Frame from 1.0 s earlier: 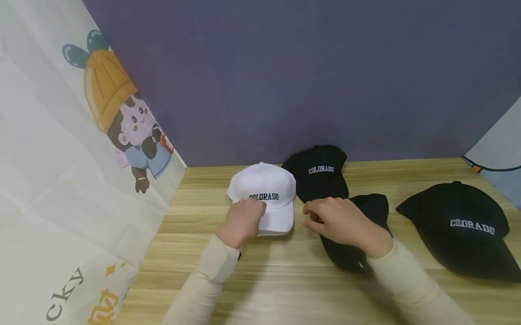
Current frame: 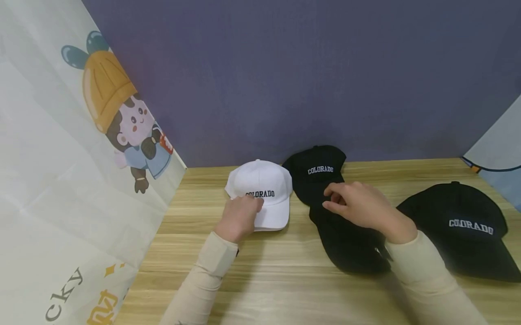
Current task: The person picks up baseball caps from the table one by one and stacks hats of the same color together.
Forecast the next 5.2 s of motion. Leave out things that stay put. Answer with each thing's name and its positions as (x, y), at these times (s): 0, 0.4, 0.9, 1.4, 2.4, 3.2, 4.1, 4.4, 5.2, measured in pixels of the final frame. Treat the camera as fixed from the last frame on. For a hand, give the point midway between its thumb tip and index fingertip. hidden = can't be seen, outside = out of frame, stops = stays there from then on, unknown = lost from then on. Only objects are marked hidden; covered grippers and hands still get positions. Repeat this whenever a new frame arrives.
plain black cap: (349, 235) (349, 235) (349, 235) (349, 235) (349, 235) (366, 236) (360, 239) (357, 238) (356, 238)
left hand: (254, 218) (256, 217) (256, 216) (258, 215) (315, 249) (358, 289) (360, 294) (358, 293) unknown
right hand: (328, 204) (337, 198) (348, 192) (361, 188) (359, 195) (354, 197) (343, 199) (342, 203) (338, 197)

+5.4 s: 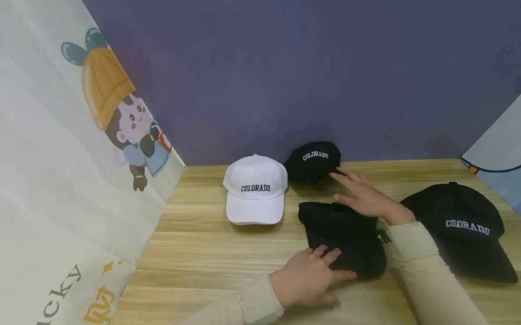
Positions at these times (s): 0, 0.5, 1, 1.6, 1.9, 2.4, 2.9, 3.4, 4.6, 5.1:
plain black cap: (343, 237) (342, 235) (342, 232) (338, 223) (337, 222) (336, 217) (335, 215) (334, 212) (327, 218) (323, 229)
black COLORADO cap: (314, 162) (323, 166) (341, 169) (342, 171) (344, 169) (350, 157) (355, 153) (360, 149) (364, 162) (363, 169)
left hand: (353, 293) (353, 293) (351, 291) (345, 281) (344, 280) (341, 276) unknown
right hand: (336, 186) (350, 169) (378, 165) (374, 162) (378, 160) (389, 150) (398, 145) (407, 140) (420, 143) (418, 146)

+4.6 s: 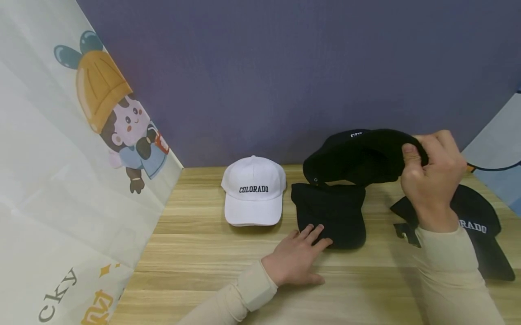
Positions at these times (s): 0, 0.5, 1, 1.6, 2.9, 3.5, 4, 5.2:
plain black cap: (330, 213) (325, 225) stops
black COLORADO cap: (361, 158) (361, 165) (357, 170) (353, 182) (337, 188) (333, 191) (328, 195) (320, 197)
left hand: (333, 264) (331, 261) (331, 253) (327, 261) unknown
right hand: (415, 138) (413, 142) (401, 143) (401, 153) (368, 163) (362, 170) (357, 179) (345, 211)

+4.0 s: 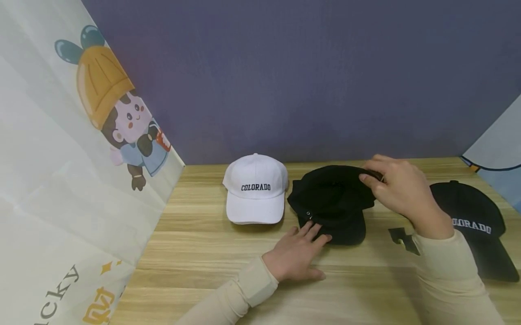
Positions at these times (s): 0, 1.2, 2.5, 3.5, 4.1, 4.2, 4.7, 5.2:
black COLORADO cap: (333, 191) (325, 193) (325, 197) (325, 200) stops
right hand: (363, 175) (350, 208) (344, 222) (343, 224) (343, 227) (342, 228) (339, 229) (334, 233)

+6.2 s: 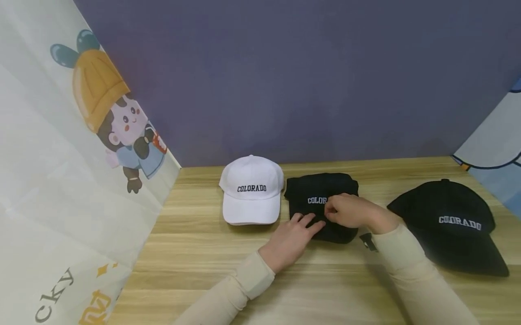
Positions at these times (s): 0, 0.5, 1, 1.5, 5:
black COLORADO cap: (449, 224) (449, 224) (449, 224) (449, 224) (439, 212)
right hand: (331, 219) (332, 219) (330, 221) (353, 208) (475, 241)

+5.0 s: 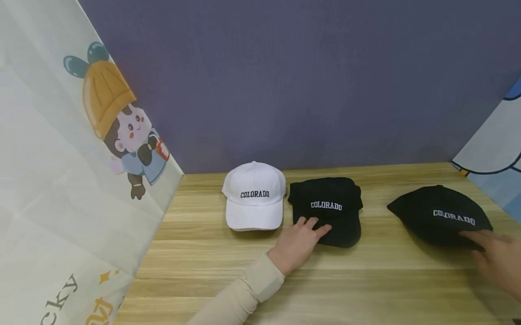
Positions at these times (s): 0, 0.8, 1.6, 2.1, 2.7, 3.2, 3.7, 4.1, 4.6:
black COLORADO cap: (442, 216) (429, 204) (413, 172) (394, 170) (366, 172) (356, 173) (343, 177) (334, 179) (327, 183)
right hand: (479, 244) (488, 201) (481, 164) (464, 156) (423, 158) (413, 162) (388, 167) (375, 170) (363, 174)

